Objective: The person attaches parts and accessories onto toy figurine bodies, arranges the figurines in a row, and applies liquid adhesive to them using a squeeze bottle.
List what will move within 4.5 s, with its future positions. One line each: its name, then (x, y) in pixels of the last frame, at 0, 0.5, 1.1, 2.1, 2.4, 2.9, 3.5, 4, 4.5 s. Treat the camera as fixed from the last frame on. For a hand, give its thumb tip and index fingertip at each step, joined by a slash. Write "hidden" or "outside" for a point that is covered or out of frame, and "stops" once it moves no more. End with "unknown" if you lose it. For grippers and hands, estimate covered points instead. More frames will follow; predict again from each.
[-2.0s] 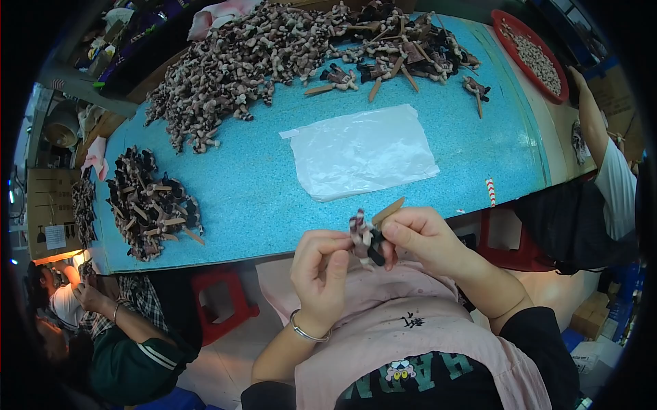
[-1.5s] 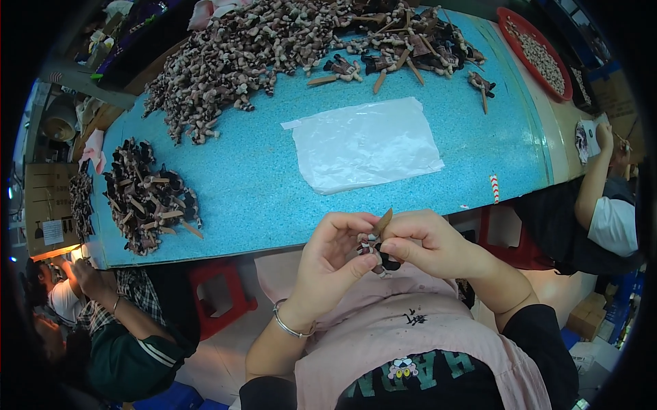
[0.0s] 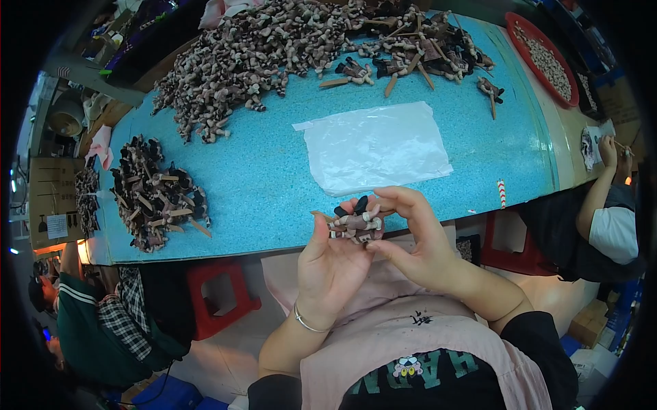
toy figurine with sword: (355, 222) (352, 228) (325, 230) (152, 204) hidden hidden hidden hidden hidden
toy figurine with sword: (490, 91) (490, 91) (490, 91) (490, 91) (490, 89) (494, 120) (494, 144) (406, 198) (414, 188)
toy figurine with sword: hidden hidden hidden hidden hidden (417, 35) (407, 151) (372, 211) (370, 205)
left hand: (312, 217)/(345, 204) (308, 225)/(340, 213) (291, 232)/(314, 216) (159, 198)/(133, 186) (187, 167)/(173, 143) (429, 66)/(430, 34) (404, 175)/(409, 128) (369, 233)/(377, 201) (348, 82)/(366, 66)
right hand: (373, 245)/(377, 190) (370, 247)/(375, 224) (362, 244)/(360, 219) (443, 178)/(438, 168) (492, 106)/(496, 90) (495, 125)/(489, 104) (488, 159)/(489, 125) (409, 218)/(396, 178) (408, 83)/(401, 71)

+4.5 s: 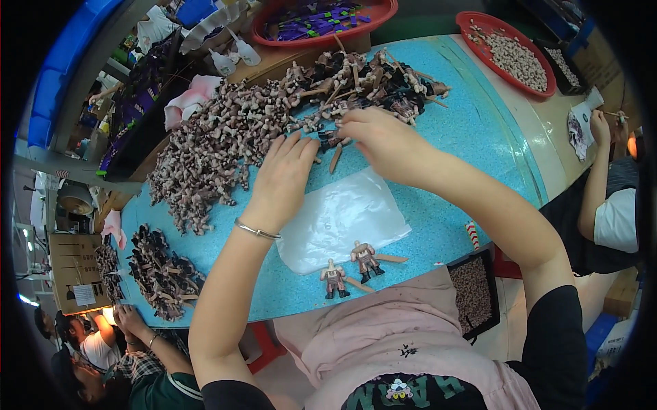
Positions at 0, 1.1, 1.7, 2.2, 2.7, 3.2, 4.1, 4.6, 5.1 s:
toy figurine with sword: (300, 141) (301, 289) (297, 282) stops
toy figurine with sword: (335, 136) (402, 252) stops
toy figurine with sword: hidden hidden (358, 119) (256, 236) (265, 292) (275, 294) (280, 293) (272, 285) (272, 285)
toy figurine with sword: hidden hidden (369, 111) (362, 147) (420, 202) (424, 230) (423, 245) (409, 236) (409, 236)
left hand: (299, 162)/(313, 142) (302, 251)/(291, 233) (348, 138)/(356, 115) (258, 245)/(261, 225) (263, 308)/(272, 294) (296, 311)/(287, 276) (306, 300)/(283, 269) (240, 288)/(233, 274) (234, 287)/(231, 274)
right hand: (355, 148)/(346, 137) (419, 245)/(393, 245) (375, 128)/(348, 94) (375, 153)/(358, 148) (425, 206)/(400, 177) (429, 251)/(416, 220) (395, 266)/(372, 234) (250, 39)/(260, 26) (248, 57)/(258, 50)

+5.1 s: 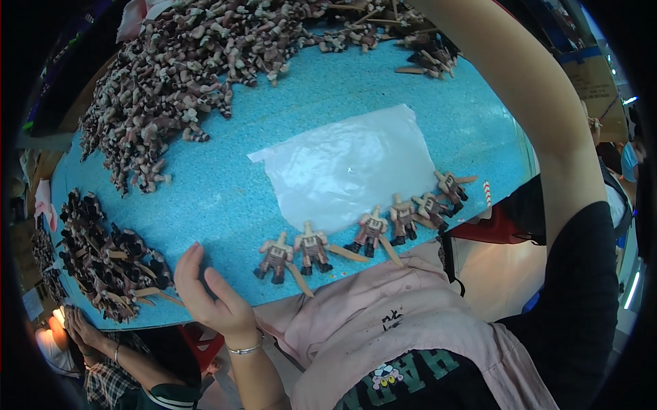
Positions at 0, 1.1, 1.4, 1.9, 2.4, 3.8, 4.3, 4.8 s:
glue squeeze bottle: hidden (404, 263) (381, 269) (372, 266) (397, 265) (430, 244) (474, 235) (462, 236)
left hand: (211, 263)/(202, 242) (209, 255)/(212, 243) (212, 253)/(215, 245) (210, 252)/(214, 244) (210, 253)/(213, 243) (225, 254)/(231, 244) (222, 256)/(225, 243) (218, 258)/(224, 244)
right hand: outside (387, 262)/(394, 237) (352, 278)/(356, 258) (342, 275)/(344, 257) (363, 274)/(369, 256) (407, 246)/(412, 232) (455, 238)/(461, 223) (440, 243)/(446, 225)

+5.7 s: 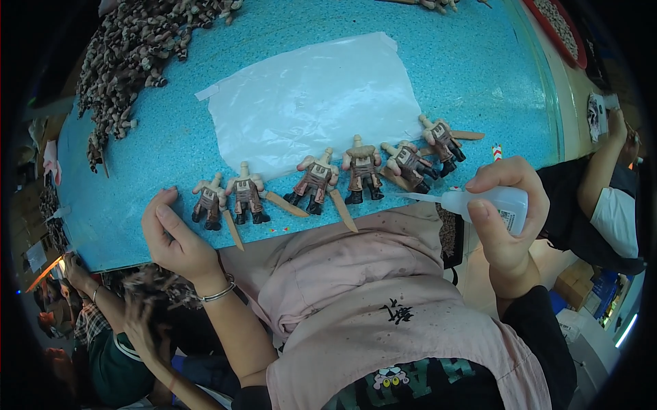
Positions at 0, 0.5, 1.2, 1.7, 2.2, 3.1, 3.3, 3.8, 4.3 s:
glue squeeze bottle: (490, 207) (487, 209) (538, 201) (531, 201) (546, 200) (547, 186) (551, 185) outside hidden
left hand: (160, 206)/(170, 193) (157, 207)/(167, 194) (153, 209)/(164, 196) (153, 210)/(164, 197) (154, 210)/(164, 196) (155, 209)/(166, 197) (154, 211)/(164, 198) (181, 210)/(184, 203) (201, 204)/(200, 197)
right hand: (462, 209)/(473, 187) (453, 216)/(465, 191) (520, 194)/(528, 179) (507, 196)/(517, 178) (522, 194)/(530, 179) (529, 175)/(536, 166) (534, 168)/(539, 161) outside unknown

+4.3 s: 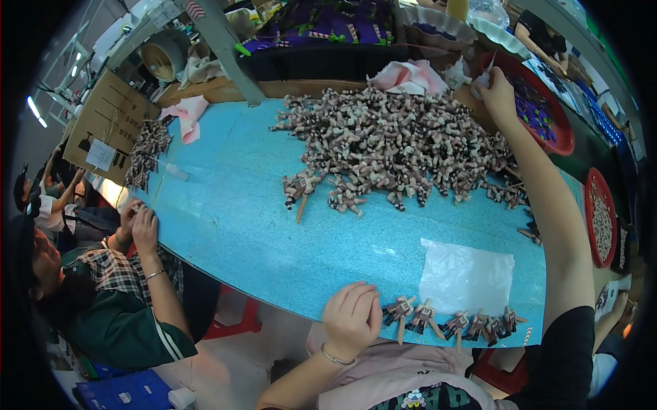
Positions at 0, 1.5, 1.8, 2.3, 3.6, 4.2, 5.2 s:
toy figurine with sword: (398, 311) (398, 311) (398, 311) (403, 314) (374, 313) (382, 319) (396, 352)
toy figurine with sword: (300, 187) (259, 182) (231, 184) (229, 190) stops
figurine limb part: hidden hidden (366, 201) (464, 242) (481, 271) (500, 268) (392, 366)
left hand: (373, 298)/(376, 294) (268, 181)/(257, 167) (236, 184)/(226, 170) (407, 320)/(422, 298) (372, 329)/(378, 297) (371, 330)/(389, 300) (384, 367)/(400, 335)
right hand: (479, 84)/(488, 72) (365, 220)/(356, 213) (368, 214)/(353, 198) (463, 236)/(448, 209) (475, 275)/(474, 267) (499, 268)/(498, 264) (400, 374)/(401, 359)

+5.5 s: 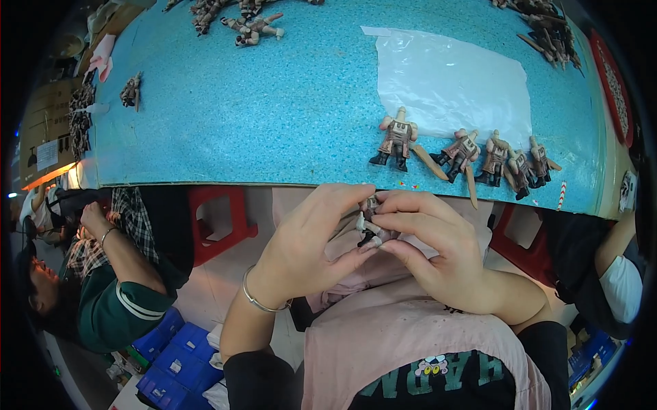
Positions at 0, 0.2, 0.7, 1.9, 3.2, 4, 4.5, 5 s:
toy figurine with sword: (371, 215) (370, 214) (375, 213) (392, 264) (412, 256) (189, 145) (126, 103) (107, 97)
figurine limb part: (369, 234) (370, 230) (379, 224) (391, 257) (414, 271) (189, 157) (127, 107) (107, 103)
figurine limb part: (253, 31) (253, 31) (253, 31) (253, 31) (253, 31) (253, 31) (249, 30) outside
left hand: (367, 244)/(373, 187) (368, 245)/(373, 189) (364, 243)/(369, 193) (349, 269)/(344, 242) (396, 292)/(391, 237) (240, 167)/(215, 141) (146, 104)/(131, 95) (370, 180)/(385, 126)
right hand: (390, 247)/(382, 220) (388, 243)/(379, 218) (389, 242)/(380, 218) (395, 252)/(389, 271) (397, 265)/(387, 232) (358, 56)/(337, 49) (286, 43)/(273, 32) outside

